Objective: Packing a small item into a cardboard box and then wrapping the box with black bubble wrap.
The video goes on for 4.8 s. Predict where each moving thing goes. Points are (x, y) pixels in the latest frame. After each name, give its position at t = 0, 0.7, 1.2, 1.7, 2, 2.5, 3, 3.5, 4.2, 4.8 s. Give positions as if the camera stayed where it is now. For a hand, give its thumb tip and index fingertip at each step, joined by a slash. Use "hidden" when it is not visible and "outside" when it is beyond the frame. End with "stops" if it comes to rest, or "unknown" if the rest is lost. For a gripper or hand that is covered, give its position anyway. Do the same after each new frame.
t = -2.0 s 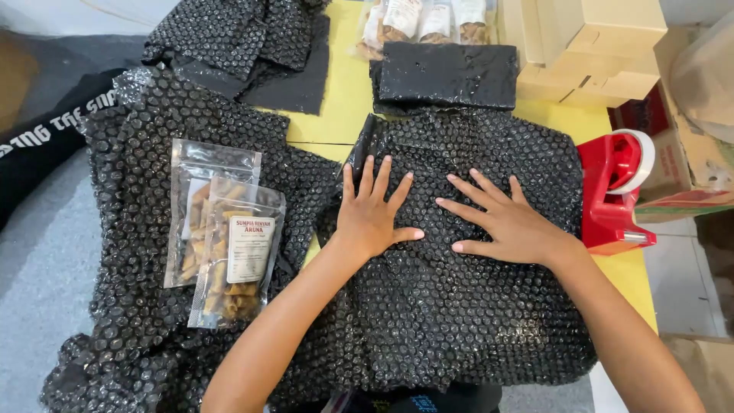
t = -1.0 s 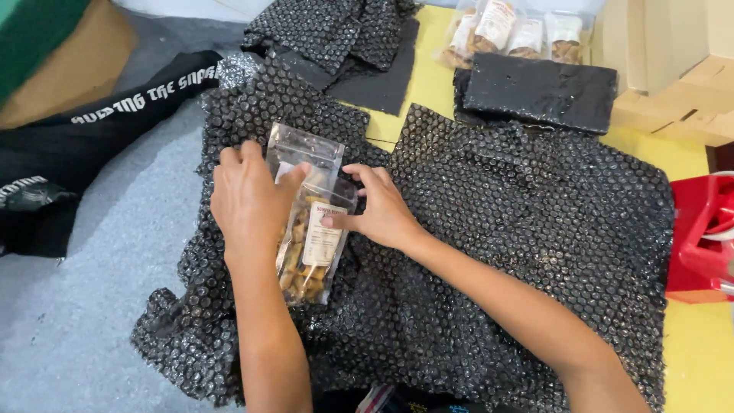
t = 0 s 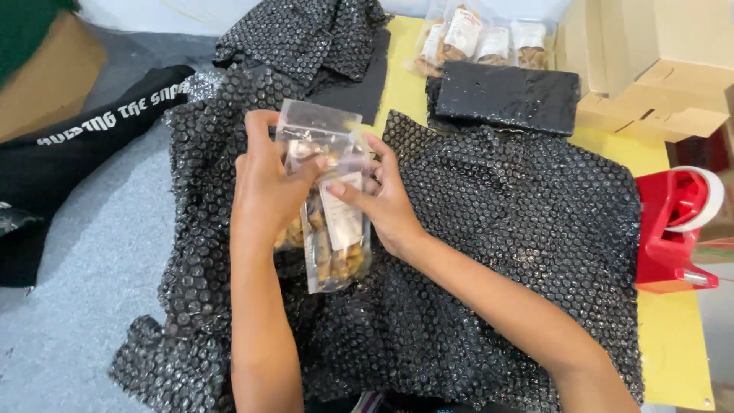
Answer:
pair of clear snack pouches: (325, 197) (517, 64) (531, 8) (521, 9) (532, 18) (567, 48) stops
black bubble wrap sheet with small bubbles: (505, 264) (505, 264) (505, 264) (505, 264) (505, 264) (505, 264) (505, 264) (460, 272) (477, 268) (476, 269)
left hand: (323, 161)/(287, 121) (519, 70)/(472, 33) (520, 17)/(483, 17) (503, 58)/(489, 34) (499, 69)/(493, 49) (467, 208)/(459, 155) (457, 208)/(447, 158) (455, 213)/(445, 149) (457, 211)/(443, 148) (429, 168)/(428, 150)
right hand: (330, 185)/(367, 139) (527, 65)/(541, 55) (550, 6)/(567, 9) (530, 22)/(541, 4) (548, 26)/(552, 14) (498, 201)/(504, 155) (539, 178)/(544, 154) (563, 164)/(574, 164) (535, 193)/(558, 146) (547, 205)/(532, 186)

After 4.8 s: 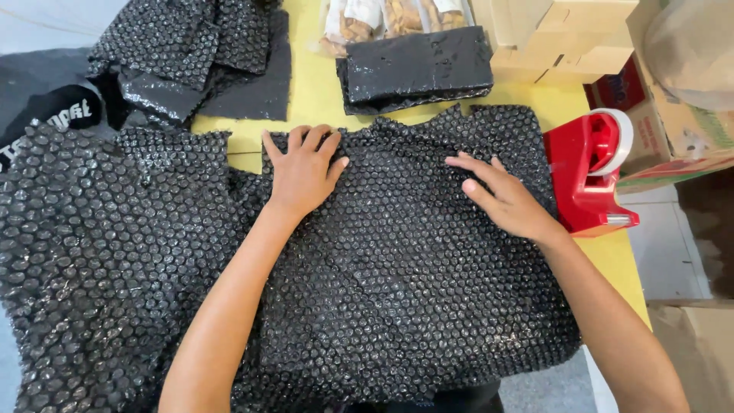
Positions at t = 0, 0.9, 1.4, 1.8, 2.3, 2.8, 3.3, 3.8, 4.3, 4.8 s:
left hand: (344, 159)/(339, 138) (355, 162)/(345, 147) (367, 153)/(367, 153) (378, 162)/(373, 163) (377, 165)/(370, 168) (379, 172)/(374, 170) (384, 171)/(376, 170) (377, 166)/(370, 154) (376, 165)/(371, 154) (380, 164)/(378, 149)
right hand: (458, 180)/(445, 160) (375, 133)/(375, 129) (394, 148)/(384, 138) (389, 159)/(387, 148) (389, 162)/(388, 152) (388, 167)/(386, 157) (389, 162)/(386, 152) (387, 161)/(387, 148) (388, 157)/(389, 147) (389, 155)/(387, 140)

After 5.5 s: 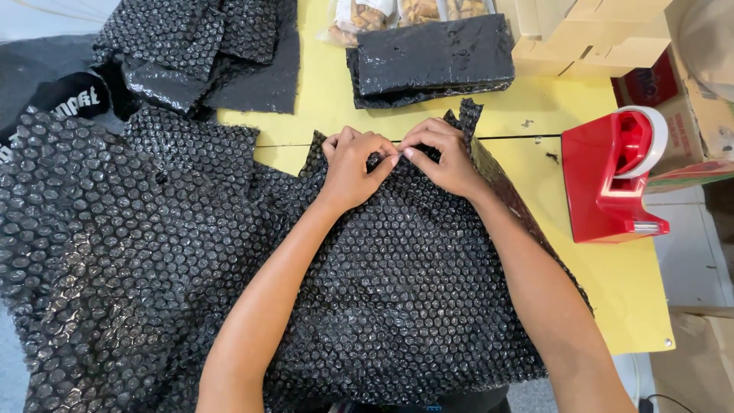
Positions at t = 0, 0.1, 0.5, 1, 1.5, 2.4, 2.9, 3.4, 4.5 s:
black bubble wrap sheet with small bubbles: (413, 264) (413, 264) (414, 265) (414, 264) (417, 258) (431, 245) (436, 251) stops
left hand: (395, 162)/(393, 157) (394, 159)/(391, 156) (392, 158)/(389, 159) (395, 154)/(393, 158) (378, 144)/(374, 131) (397, 166)/(382, 130) (392, 136)/(387, 114) (330, 165)/(320, 148) (284, 153)/(258, 135)
right hand: (405, 149)/(400, 149) (408, 144)/(401, 146) (405, 143)/(404, 146) (417, 128)/(419, 131) (423, 119)/(429, 111) (422, 223)/(414, 182) (423, 236)/(413, 197) (429, 228)/(420, 192) (472, 172)/(477, 139)

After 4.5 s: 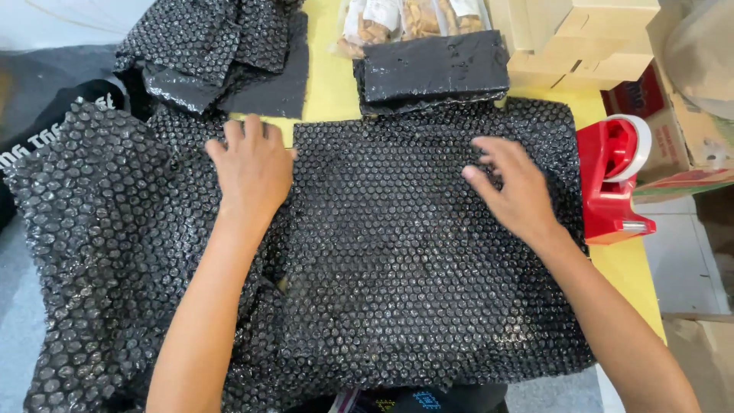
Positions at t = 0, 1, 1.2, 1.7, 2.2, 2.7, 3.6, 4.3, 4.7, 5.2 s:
black bubble wrap sheet with small bubbles: (434, 247) (429, 245) (431, 224) (424, 205) (439, 211) (439, 211) (458, 211) (469, 209) stops
black bubble wrap sheet with large bubbles: (138, 258) (138, 258) (138, 258) (138, 258) (138, 258) (138, 258) (163, 246) (171, 238) stops
left hand: (293, 153)/(269, 136) (320, 171)/(311, 162) (311, 150)/(297, 139) (313, 116)/(313, 97) (258, 64)/(244, 72) (286, 156)/(284, 157) (324, 159)/(316, 142) (326, 157)/(323, 154) (299, 152)/(297, 147) (320, 128)/(295, 130)
right hand: (468, 172)/(473, 141) (553, 150)/(565, 149) (569, 135)/(583, 138) (467, 120)/(480, 83) (386, 197)/(380, 158) (341, 205)/(342, 161) (346, 172)/(377, 165) (354, 155)/(364, 150) (364, 147)/(373, 145) (362, 145)/(371, 144)

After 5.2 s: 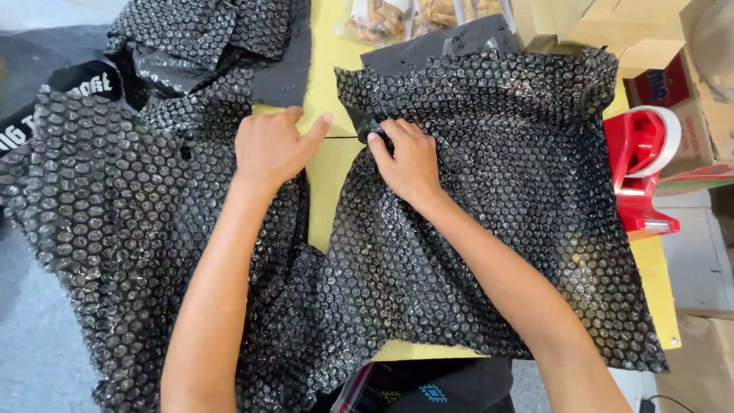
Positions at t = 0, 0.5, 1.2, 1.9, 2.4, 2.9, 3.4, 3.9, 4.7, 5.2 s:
black bubble wrap sheet with small bubbles: (487, 209) (496, 210) (457, 222) stops
brown cardboard box with hinged lid: (626, 11) (626, 11) (626, 11) (626, 11) outside outside (542, 5) (446, 161) (450, 165) (466, 170)
left hand: (326, 120)/(299, 121) (314, 223)/(321, 213) (406, 287)/(392, 203) (508, 125)/(511, 116) outside outside (416, 71)/(435, 73) (346, 132)/(366, 108) (410, 222)/(358, 111) (405, 219)/(353, 110)
right hand: (370, 138)/(379, 137) (401, 130)/(395, 130) (430, 179)/(426, 137) (548, 74)/(544, 72) outside outside (659, 133)/(728, 56) (552, 204)/(548, 141) (510, 218)/(543, 120) (577, 195)/(563, 128)

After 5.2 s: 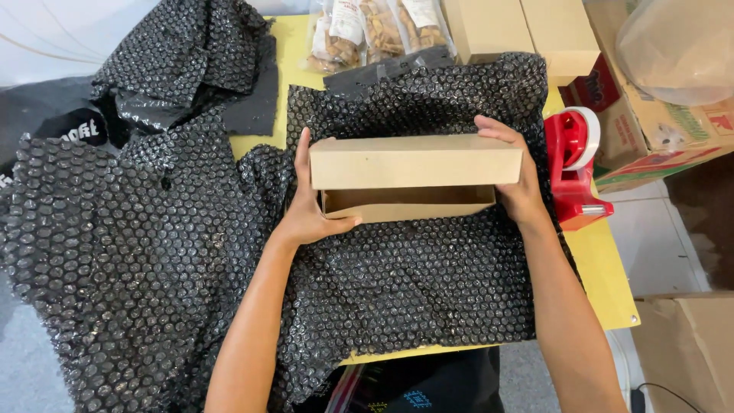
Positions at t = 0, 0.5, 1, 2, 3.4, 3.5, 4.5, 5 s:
brown cardboard box with hinged lid: (413, 174) (416, 179) (417, 176) (405, 176) (402, 183) (402, 182) (406, 167) (413, 159)
left hand: (360, 222)/(302, 130) (364, 228)/(319, 131) (362, 227)/(326, 132) (357, 221)/(322, 126) (358, 223)/(321, 128) (357, 223)/(322, 129) (362, 223)/(312, 127) (375, 194)/(327, 115)
right hand: (494, 183)/(484, 130) (483, 197)/(478, 135) (502, 170)/(495, 117) (501, 179)/(477, 139) (499, 216)/(469, 147) (498, 213)/(471, 152) (499, 131)/(491, 146) (531, 171)/(506, 170)

